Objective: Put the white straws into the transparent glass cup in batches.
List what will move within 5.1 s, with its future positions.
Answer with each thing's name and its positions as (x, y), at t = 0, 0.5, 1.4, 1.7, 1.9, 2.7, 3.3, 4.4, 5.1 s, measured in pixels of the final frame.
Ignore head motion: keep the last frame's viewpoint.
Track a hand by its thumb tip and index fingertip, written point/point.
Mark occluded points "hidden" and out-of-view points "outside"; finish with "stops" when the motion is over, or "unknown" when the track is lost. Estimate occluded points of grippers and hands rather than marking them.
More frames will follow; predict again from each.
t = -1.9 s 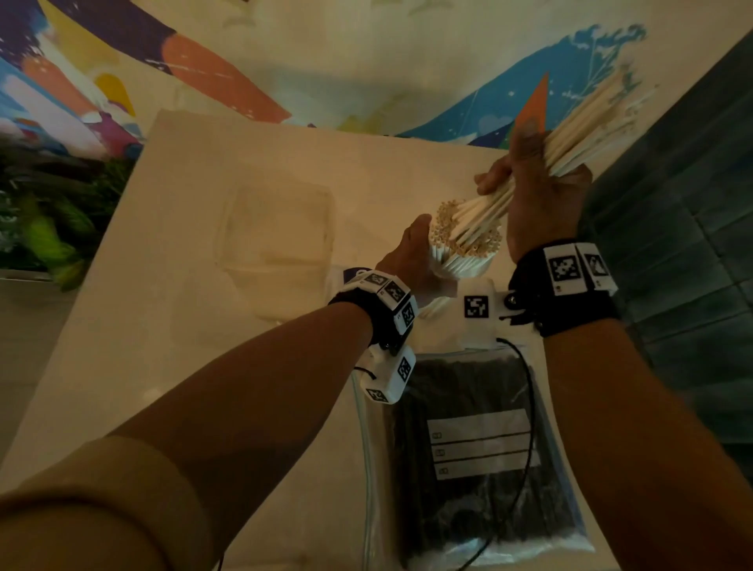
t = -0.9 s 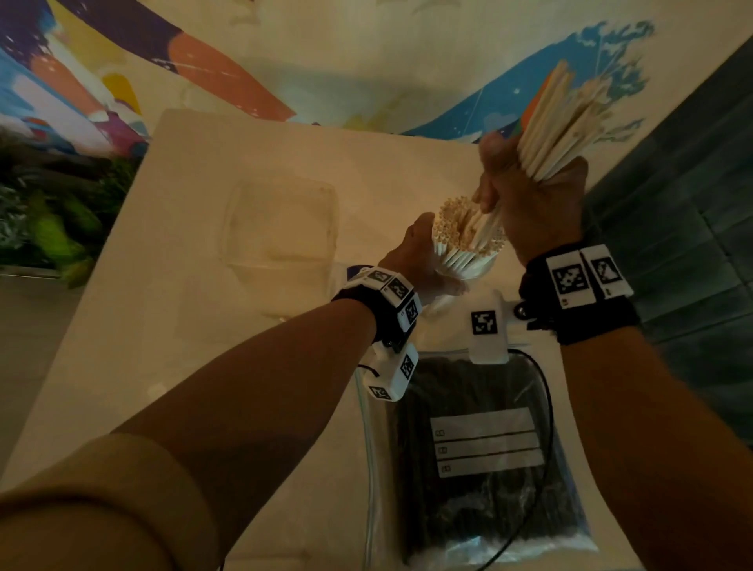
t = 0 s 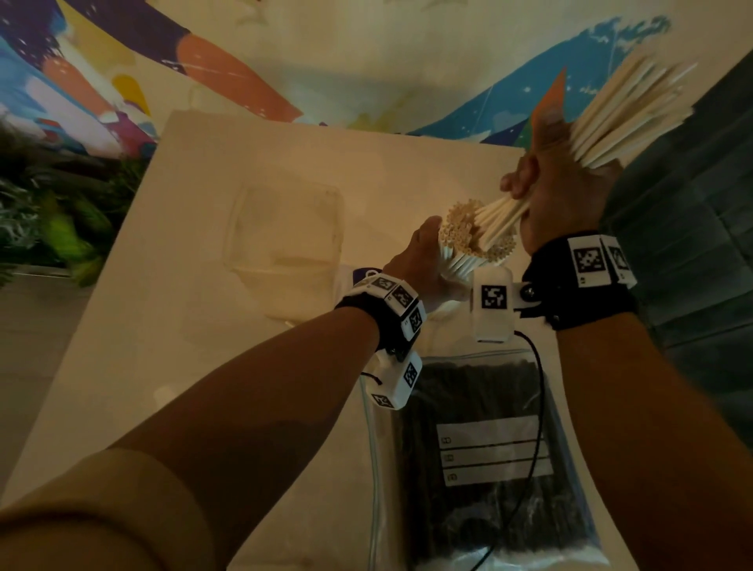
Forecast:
bunch of white straws: (576, 153) (563, 148) (518, 169) (510, 185) (512, 194) (512, 201) (507, 214) hidden hidden
left hand: (467, 289)/(431, 216) (462, 289)/(432, 221) (481, 288)/(448, 229) (469, 296)/(446, 224) (473, 295)/(445, 225) (483, 298)/(448, 227) (470, 294)/(439, 220) (480, 296)/(448, 217) (468, 298)/(442, 221)
right hand: (538, 107)/(544, 142) (518, 124)/(518, 158) (470, 158)/(476, 190) (462, 172)/(475, 191) (465, 189)/(475, 207) (478, 187)/(482, 182) (480, 192)/(470, 195) (432, 203)/(452, 183) (456, 217)/(456, 187)

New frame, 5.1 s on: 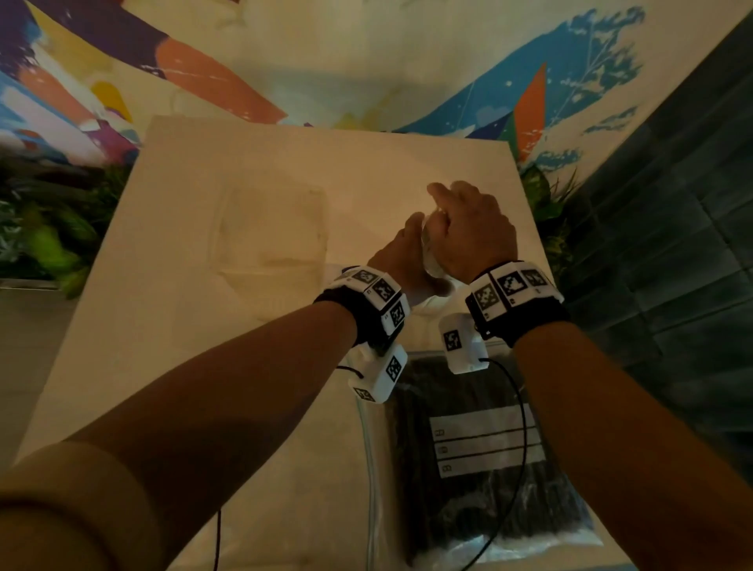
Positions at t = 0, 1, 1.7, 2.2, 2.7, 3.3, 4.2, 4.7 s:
single white straw: hidden hidden (353, 282) (478, 151) (468, 136) (491, 187) hidden hidden
left hand: (454, 290)/(426, 216) (312, 351)/(318, 346) (312, 318)/(326, 302) (498, 194)/(494, 189) (460, 203)/(470, 192) (492, 237)/(451, 153) (477, 253)/(436, 199) (468, 259)/(447, 180)
right hand: (439, 211)/(438, 182) (433, 256)/(499, 201) (434, 259)/(510, 202) (431, 265)/(495, 211) (425, 264)/(486, 213) (427, 265)/(480, 214) (416, 271)/(465, 215) (469, 242)/(491, 181)

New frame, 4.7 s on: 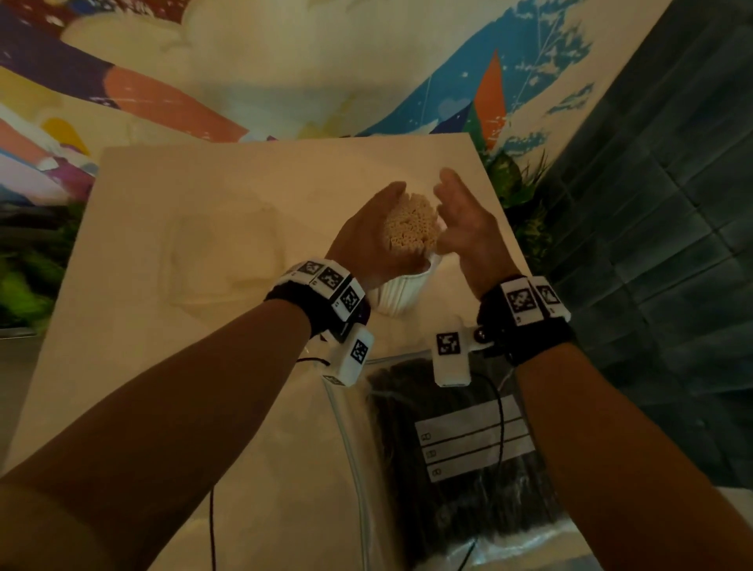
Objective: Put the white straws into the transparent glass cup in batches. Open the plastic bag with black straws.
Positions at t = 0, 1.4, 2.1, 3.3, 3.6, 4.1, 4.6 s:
zip bag of black straws: (464, 454) (464, 457) (477, 465) (110, 535) outside outside outside
left hand: (430, 259)/(400, 181) (402, 373)/(404, 355) (458, 355)/(458, 355) (161, 436)/(165, 441) (174, 426)/(153, 443) (186, 360)/(190, 370) (180, 369)/(191, 386)
right hand: (428, 242)/(445, 177) (451, 351)/(450, 332) (491, 334)/(484, 342) (219, 401)/(184, 383) (154, 394)/(197, 405) (203, 379)/(195, 413) (208, 354)/(202, 384)

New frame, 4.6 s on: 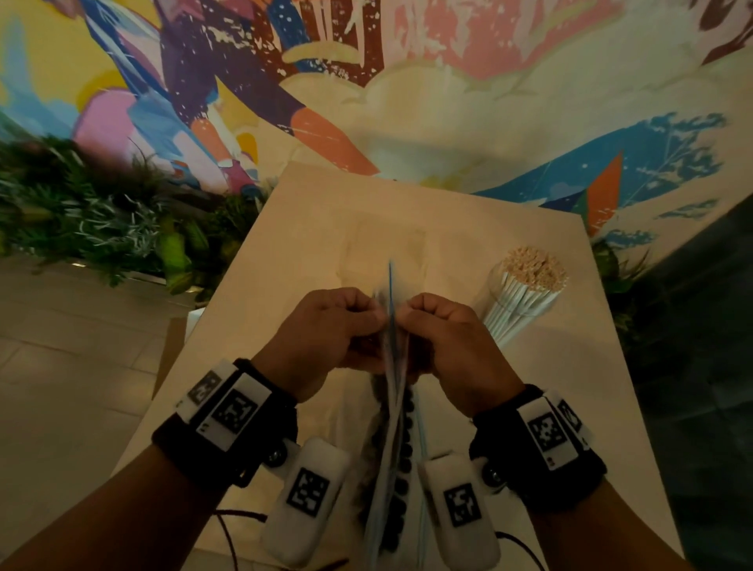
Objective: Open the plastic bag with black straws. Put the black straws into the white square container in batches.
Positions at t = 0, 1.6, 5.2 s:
zip bag of black straws: (388, 436) (368, 433) hidden
left hand: (382, 312)/(387, 325) (361, 355)/(348, 358) unknown
right hand: (399, 309)/(393, 326) (377, 362)/(389, 390) unknown

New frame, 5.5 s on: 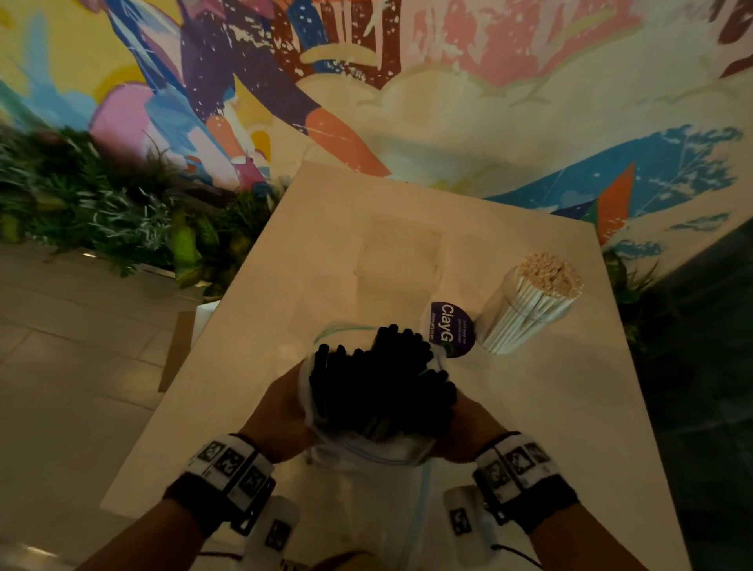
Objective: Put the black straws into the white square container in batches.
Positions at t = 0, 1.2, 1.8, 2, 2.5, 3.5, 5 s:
zip bag of black straws: (379, 400) (351, 401) (349, 402) (347, 400) stops
small bunch of black straws: hidden (420, 390) (424, 388) (426, 386) (433, 370) (537, 231) (426, 259)
left hand: (351, 421)/(342, 347) (341, 427)/(322, 377) (334, 431)/(321, 383) (331, 430)/(319, 386) (327, 427)/(315, 385) stops
right hand: (400, 473)/(418, 393) (389, 398)/(400, 382) (384, 406)/(411, 394) (384, 406)/(406, 390) (400, 373)/(411, 376) (570, 124)/(557, 153) (395, 245)/(413, 245)

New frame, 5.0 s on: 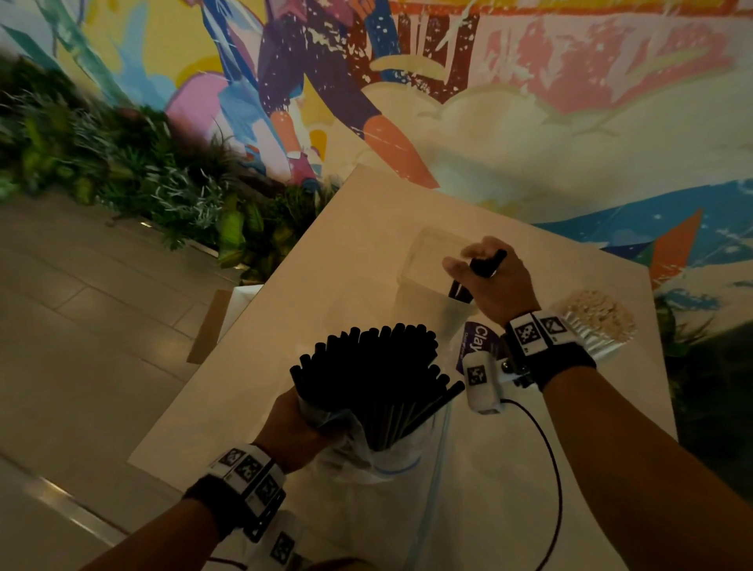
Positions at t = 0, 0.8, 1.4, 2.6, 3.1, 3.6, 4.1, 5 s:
small bunch of black straws: (475, 278) (460, 281) (460, 281) (460, 281) (460, 281) (460, 281) hidden hidden
small bunch of black straws: hidden hidden (439, 394) (484, 390) (609, 288) (503, 229) (472, 276) (457, 284)
left hand: (346, 427)/(340, 388) (352, 432)/(348, 388) (373, 430)/(363, 380) (355, 429)/(355, 395) (353, 427)/(354, 389) (351, 433)/(355, 391) (350, 433)/(348, 396) (354, 429)/(363, 399)
right hand: (445, 259)/(462, 261) (424, 431)/(435, 354) (417, 392)/(415, 374) (453, 379)/(455, 374) (599, 242)/(617, 232) (504, 198)/(522, 195) (453, 258)/(478, 271) (499, 358)/(492, 311)

